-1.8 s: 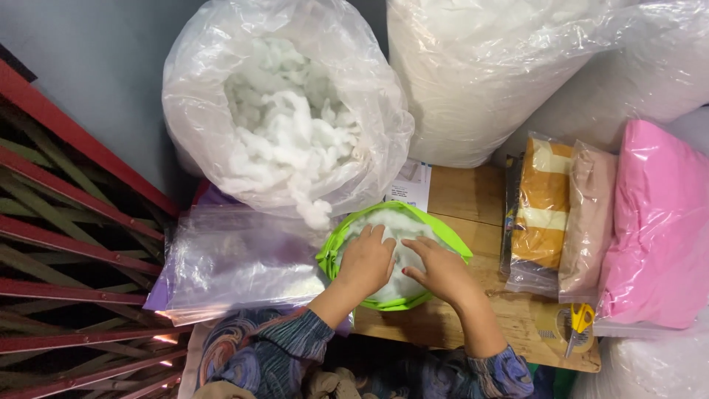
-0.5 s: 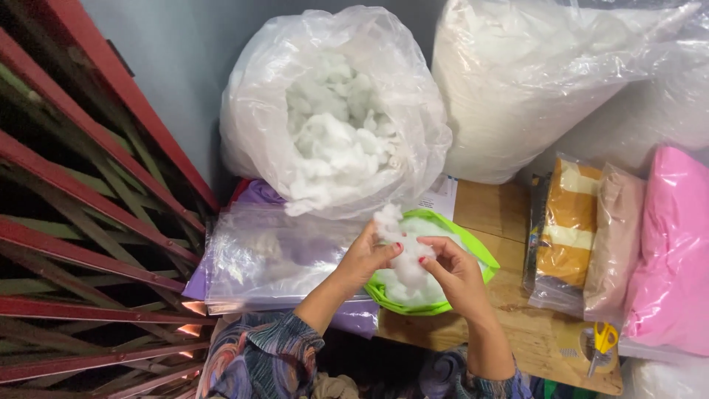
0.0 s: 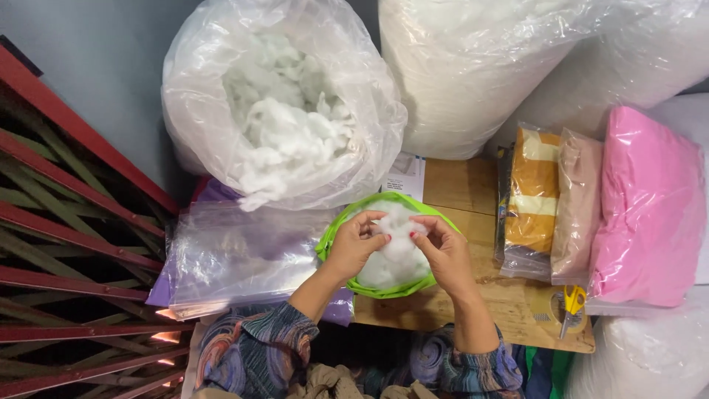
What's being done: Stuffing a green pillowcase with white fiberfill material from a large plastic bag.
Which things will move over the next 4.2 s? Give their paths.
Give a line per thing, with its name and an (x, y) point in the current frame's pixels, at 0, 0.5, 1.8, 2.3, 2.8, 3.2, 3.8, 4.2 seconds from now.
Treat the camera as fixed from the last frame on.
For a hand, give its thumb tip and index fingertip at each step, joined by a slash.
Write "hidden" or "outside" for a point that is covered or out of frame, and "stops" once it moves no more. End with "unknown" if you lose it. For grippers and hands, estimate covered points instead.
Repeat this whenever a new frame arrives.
white fiberfill clump: hidden hidden hidden hidden (271, 157) (271, 157) (279, 139) (352, 178)
left hand: (389, 241)/(386, 216) (394, 245)/(398, 234) (377, 261)/(362, 239) (382, 255)/(376, 224) (392, 226)/(389, 218) (256, 158)/(257, 145) (280, 155)/(274, 147) (352, 192)/(347, 173)
right hand: (413, 238)/(414, 222) (395, 259)/(405, 210) (396, 257)/(400, 232) (390, 250)/(391, 226) (396, 238)/(395, 224) (323, 223)/(330, 178) (307, 149)/(304, 128) (367, 231)/(359, 213)

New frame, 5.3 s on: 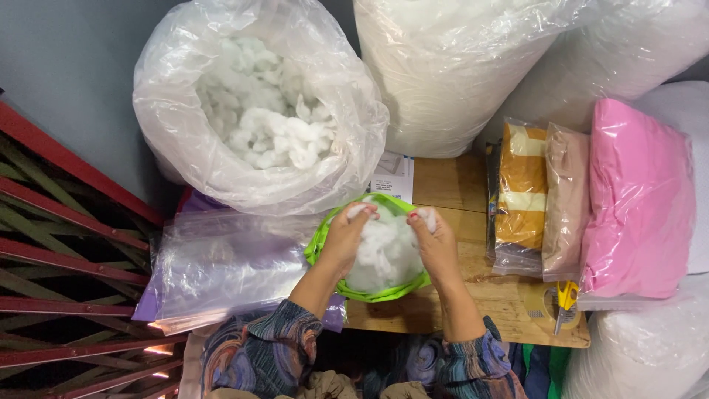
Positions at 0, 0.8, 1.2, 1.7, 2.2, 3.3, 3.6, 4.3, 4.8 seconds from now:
white fiberfill clump: (390, 229) (388, 224) (413, 233) (386, 240) hidden hidden hidden hidden hidden
left hand: (367, 211)/(374, 207) (375, 232)/(375, 217) (376, 230)/(375, 215) (385, 268)/(390, 230) (369, 261)/(375, 253) (393, 252)/(387, 228) (374, 259)/(370, 246) (378, 263)/(379, 221) (370, 253)/(367, 225)
right hand: (412, 217)/(410, 218) (407, 233)/(403, 223) (440, 234)/(440, 222) (386, 264)/(388, 231) (409, 255)/(411, 225) (385, 256)/(381, 231) (390, 252)/(390, 227) (392, 242)/(393, 215) (374, 253)/(371, 226)

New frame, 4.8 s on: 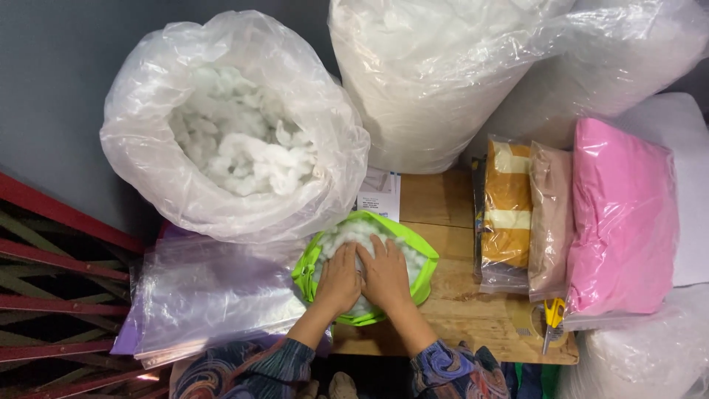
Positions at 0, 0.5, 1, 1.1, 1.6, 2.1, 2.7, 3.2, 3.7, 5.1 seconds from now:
white fiberfill clump: hidden hidden hidden hidden hidden hidden (268, 164) (268, 164) (254, 151) (394, 254)
left hand: (356, 275)/(353, 246) (344, 276)/(345, 266) (361, 270)/(359, 259) (367, 274)/(370, 254) (361, 278)/(357, 254) (365, 267)/(366, 246) (360, 279)/(352, 256) (359, 238)/(353, 214) (239, 165)/(244, 160) (384, 267)/(386, 260)
right hand: (360, 274)/(357, 246) (387, 256)/(390, 242) (381, 268)/(383, 239) (399, 268)/(397, 259) (378, 262)/(380, 253) (379, 258)/(380, 242) (375, 258)/(379, 246) (378, 253)/(380, 232) (264, 165)/(280, 123) (404, 264)/(416, 235)

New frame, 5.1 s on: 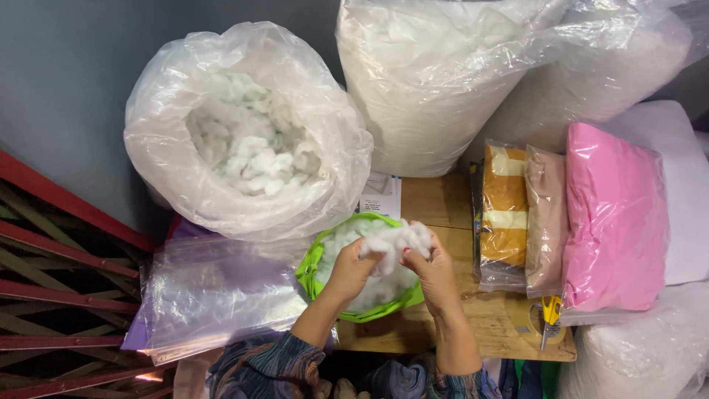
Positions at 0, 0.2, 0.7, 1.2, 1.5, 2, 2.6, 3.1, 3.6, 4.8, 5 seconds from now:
white fiberfill clump: (393, 242) (389, 243) (379, 248) (410, 234) (407, 230) (427, 222) (445, 226) (384, 219) (357, 244) hidden hidden
left hand: (384, 255)/(386, 249) (375, 254)/(378, 248) (366, 238)/(382, 238) (376, 271)/(371, 238) (401, 293)/(380, 227) (363, 243)/(370, 236) (355, 235)/(350, 227) (332, 242)/(334, 241) (350, 279)/(340, 271) (361, 294)/(353, 274) (363, 297)/(353, 280)
right hand: (403, 251)/(413, 224) (417, 248)/(421, 228) (369, 263)/(375, 234) (412, 236)/(420, 225) (406, 231)/(413, 223) (431, 222)/(439, 212) (448, 221)/(453, 211) (390, 227)/(381, 220) (355, 256)/(362, 240) (368, 257)/(366, 242) (366, 257)/(365, 240)

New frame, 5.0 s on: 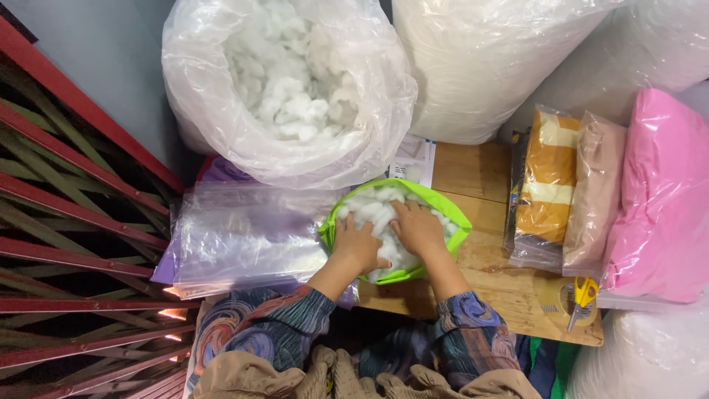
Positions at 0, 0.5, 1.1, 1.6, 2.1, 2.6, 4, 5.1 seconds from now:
left hand: (387, 263)/(377, 246) (389, 246)/(389, 210) (374, 239)/(385, 216) (397, 256)/(405, 231) (395, 210)/(386, 194) (370, 248)/(375, 220) (342, 216)/(337, 210) (359, 245)/(383, 215)
right hand: (393, 223)/(394, 206) (415, 233)/(409, 212) (427, 243)/(423, 214) (423, 175)/(414, 157) (434, 163)/(433, 159) (399, 234)/(389, 211) (381, 250)/(364, 223) (409, 242)/(416, 214)

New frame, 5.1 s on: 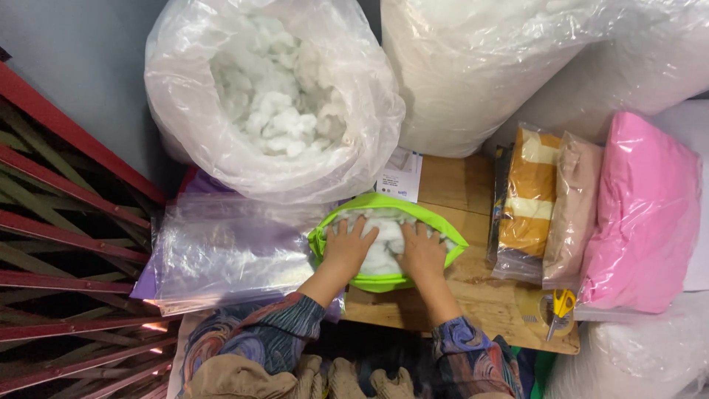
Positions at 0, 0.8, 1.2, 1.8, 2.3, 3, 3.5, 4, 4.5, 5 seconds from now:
left hand: (349, 259)/(374, 228) (371, 244)/(370, 234) (354, 250)/(359, 238) (385, 248)/(390, 222) (381, 245)/(388, 230) (378, 249)/(385, 232) (385, 252)/(386, 234) (330, 243)/(326, 240) (328, 242)/(330, 236) (371, 253)/(372, 227)
right hand: (399, 256)/(406, 228) (373, 228)/(367, 203) (385, 249)/(386, 223) (420, 241)/(415, 220) (400, 263)/(400, 224) (390, 251)/(391, 221) (399, 258)/(397, 225) (345, 229)/(343, 204) (346, 237)/(344, 215) (380, 248)/(381, 220)

